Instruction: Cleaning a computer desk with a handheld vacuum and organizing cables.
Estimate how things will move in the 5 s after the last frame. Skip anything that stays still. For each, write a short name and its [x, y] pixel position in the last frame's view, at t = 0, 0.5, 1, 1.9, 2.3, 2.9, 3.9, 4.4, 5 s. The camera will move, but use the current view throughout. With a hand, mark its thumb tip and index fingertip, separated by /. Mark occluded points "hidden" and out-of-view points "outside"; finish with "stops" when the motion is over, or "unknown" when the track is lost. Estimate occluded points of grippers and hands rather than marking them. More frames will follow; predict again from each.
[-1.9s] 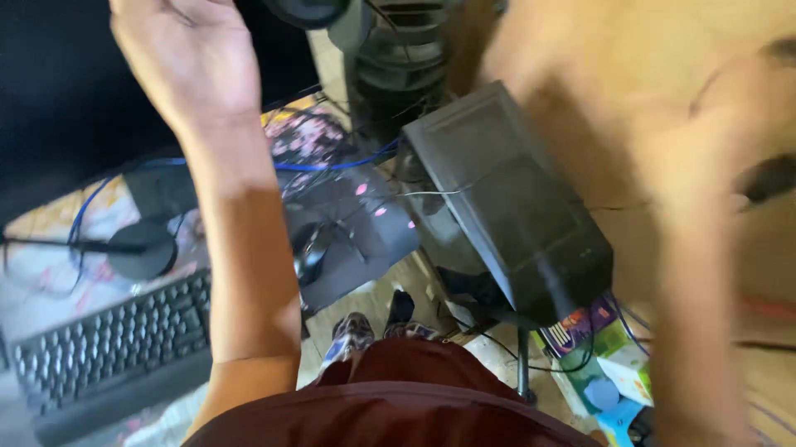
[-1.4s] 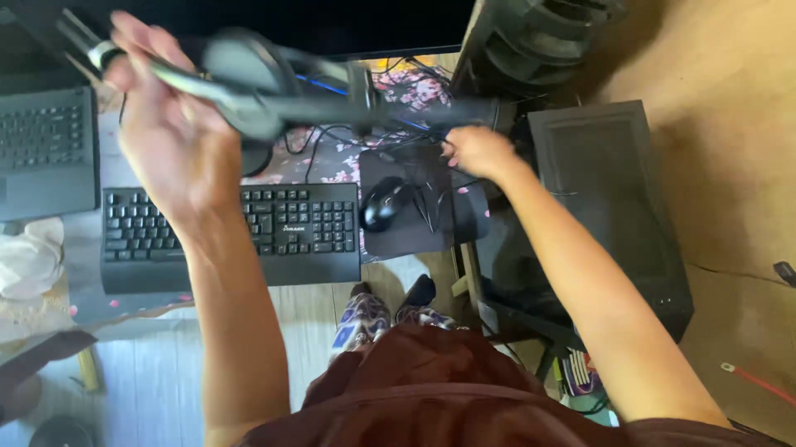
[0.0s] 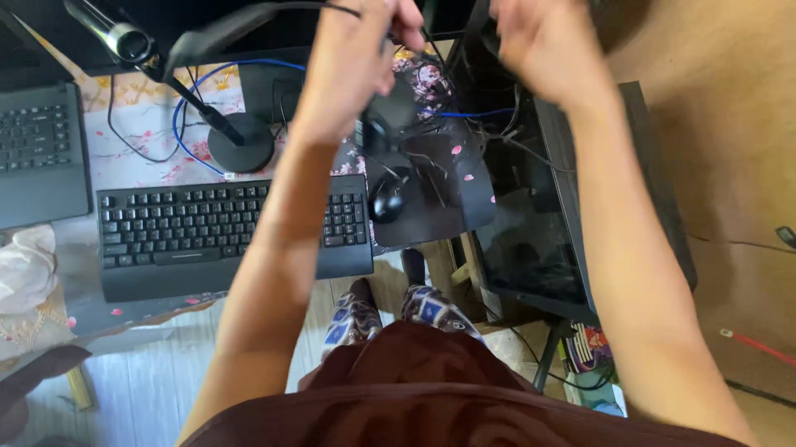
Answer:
black wired headset with microphone: [342, 56] [300, 118] [344, 160] [353, 154] [344, 164] [356, 149] [333, 158] stops
tangled bundle of black cables: [442, 93] [442, 93] [442, 93] [442, 93] [442, 93] [442, 93] [395, 105] [384, 92] [383, 98]
left hand: outside/[415, 22] [339, 64]/[338, 53] [355, 138]/[383, 98] [426, 170]/[409, 129] [362, 98]/[391, 119] [388, 178]/[401, 210] [435, 133]/[436, 105] [413, 123]/[418, 107] [402, 99]/[399, 103]
right hand: [493, 61]/[490, 47] [529, 19]/[514, 38] outside [390, 181]/[390, 183] [417, 186]/[394, 164] [451, 121]/[447, 123] [454, 132]/[456, 150] [455, 161]/[460, 175] [440, 129]/[432, 136]

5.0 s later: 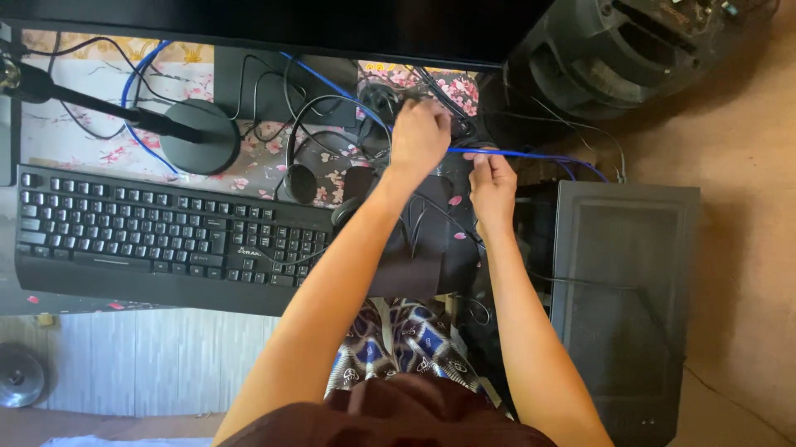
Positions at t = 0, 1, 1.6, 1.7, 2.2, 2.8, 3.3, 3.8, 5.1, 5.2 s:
tangled bundle of black cables: [420, 106] [420, 106] [421, 144] [422, 142] [427, 146] [436, 117] [449, 135] stops
blue ethernet cable: [361, 107] [361, 107] [339, 133] [338, 127] [339, 133] [354, 116] stops
thin black twist tie: hidden hidden hidden hidden hidden hidden hidden hidden [464, 222] [465, 202]
left hand: [443, 105]/[438, 106] [453, 104]/[435, 109] [430, 185]/[430, 160] [430, 185]/[431, 163] [426, 189]/[430, 180] [480, 125]/[467, 125] [441, 94]/[456, 101] [428, 102]/[440, 99] [468, 120]/[466, 117] [466, 122]/[466, 119]
right hand: [477, 153]/[466, 158] [515, 210]/[501, 211] [489, 157]/[487, 156] [475, 165]/[479, 162] [469, 186]/[484, 187] [484, 171]/[482, 172] [483, 178]/[484, 179] [488, 173]/[489, 174] [480, 209]/[480, 210] [490, 175]/[490, 177]

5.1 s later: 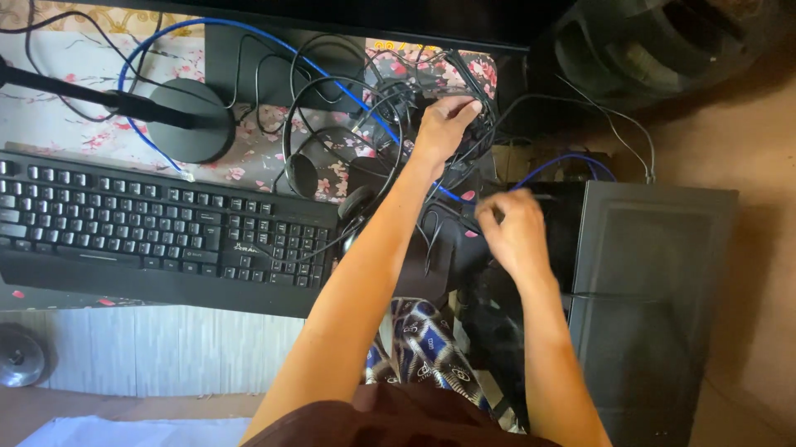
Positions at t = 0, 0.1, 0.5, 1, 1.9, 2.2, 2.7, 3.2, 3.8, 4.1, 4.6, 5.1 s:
thin black twist tie: [468, 220] [470, 199] [480, 108] [468, 100] [479, 101] [474, 105] [477, 108] [480, 110] [483, 110] [486, 113] [479, 113] [476, 108]
left hand: [478, 105]/[475, 101] [475, 107]/[475, 104] [474, 104]/[479, 104] [475, 107]/[479, 98] [482, 106]/[487, 101] [476, 110]/[482, 108] [478, 113]/[485, 109] [481, 116]/[491, 108] [483, 118]/[487, 114] [485, 118]/[493, 114] [477, 118]/[479, 117] [478, 116]/[479, 118]
right hand: [487, 207]/[486, 208] [500, 171]/[500, 173] [482, 111]/[496, 110] [473, 90]/[481, 86] [486, 95]/[498, 107] [493, 86]/[478, 117] [487, 112]/[491, 121] [487, 113]/[497, 120] [496, 108]/[494, 125] [494, 123]/[495, 130] [481, 109]/[484, 116] [485, 102]/[487, 99]

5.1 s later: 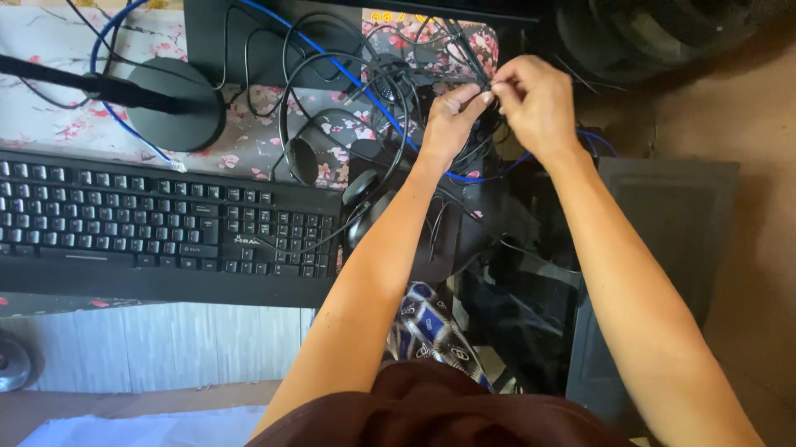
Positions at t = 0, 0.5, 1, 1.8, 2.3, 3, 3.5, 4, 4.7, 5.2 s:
left hand: [490, 96]/[491, 99] [482, 101]/[479, 88] [482, 101]/[482, 99] [488, 100]/[490, 91] [486, 92]/[489, 83] [480, 85]/[496, 72] [481, 91]/[501, 78] [490, 79]/[501, 63] [493, 71]/[506, 61] [487, 93]/[509, 68]
right hand: [501, 81]/[503, 78] [483, 88]/[471, 83] [484, 91]/[484, 83] [514, 61]/[516, 61] [506, 77]/[504, 76] [499, 103]/[509, 103] [509, 116]/[511, 116] [464, 185]/[464, 181] [489, 217]/[488, 219] [506, 124]/[502, 118]

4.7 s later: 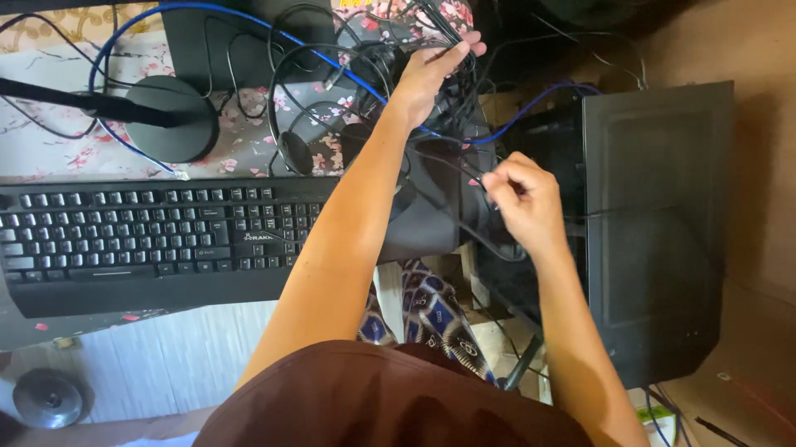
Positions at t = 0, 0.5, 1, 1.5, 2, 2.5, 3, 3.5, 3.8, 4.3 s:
thin black twist tie: hidden hidden hidden hidden hidden [465, 67] [478, 54] [478, 49] [478, 46] [499, 59]
left hand: [465, 46]/[478, 35] [464, 69]/[482, 42] [462, 55]/[478, 39] [451, 56]/[461, 63] [436, 48]/[457, 51] [453, 54]/[468, 45] [457, 62]/[466, 36] [457, 51]/[467, 55] [463, 44]/[473, 47] [456, 37]/[467, 38]
right hand: [482, 187]/[481, 189] [484, 93]/[479, 88] [467, 70]/[478, 62] [456, 62]/[465, 53] [460, 66]/[466, 63] [469, 75]/[480, 72] [513, 67]/[506, 63] [472, 42]/[476, 34] [490, 53]/[492, 55] [530, 85]/[523, 91]

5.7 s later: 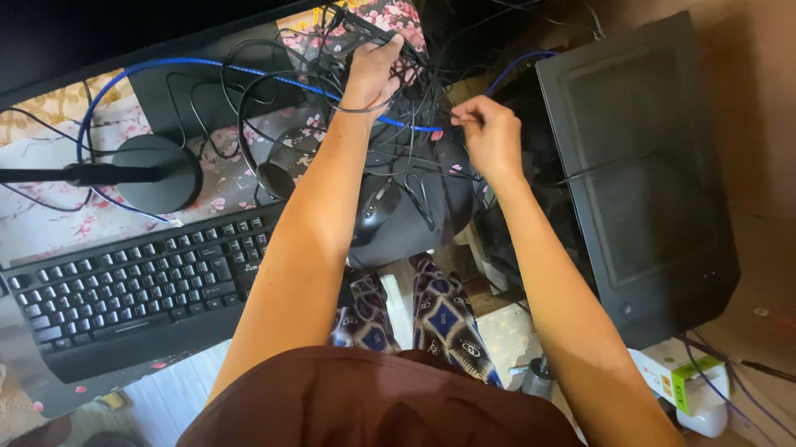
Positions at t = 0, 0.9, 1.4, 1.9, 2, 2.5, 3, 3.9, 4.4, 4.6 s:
tangled bundle of black cables: [393, 77] [401, 76] [398, 74] [395, 71] [397, 69] [398, 72] [392, 68] [390, 62] stops
thin black twist tie: hidden hidden hidden hidden hidden hidden [542, 234] [507, 230] [521, 206] [526, 197]
left hand: [398, 36]/[403, 43] [400, 35]/[401, 55] [401, 32]/[408, 42] [399, 30]/[409, 36] [401, 28]/[409, 38] [403, 30]/[406, 43] [399, 29]/[406, 32] stops
right hand: [465, 115]/[461, 111] [446, 110]/[451, 105] [487, 139]/[484, 133] [443, 98]/[444, 96] [437, 88]/[448, 79] [468, 142]/[471, 142] [556, 204]/[558, 216] [512, 216]/[523, 213] [475, 203]/[470, 202] [546, 215]/[527, 195]

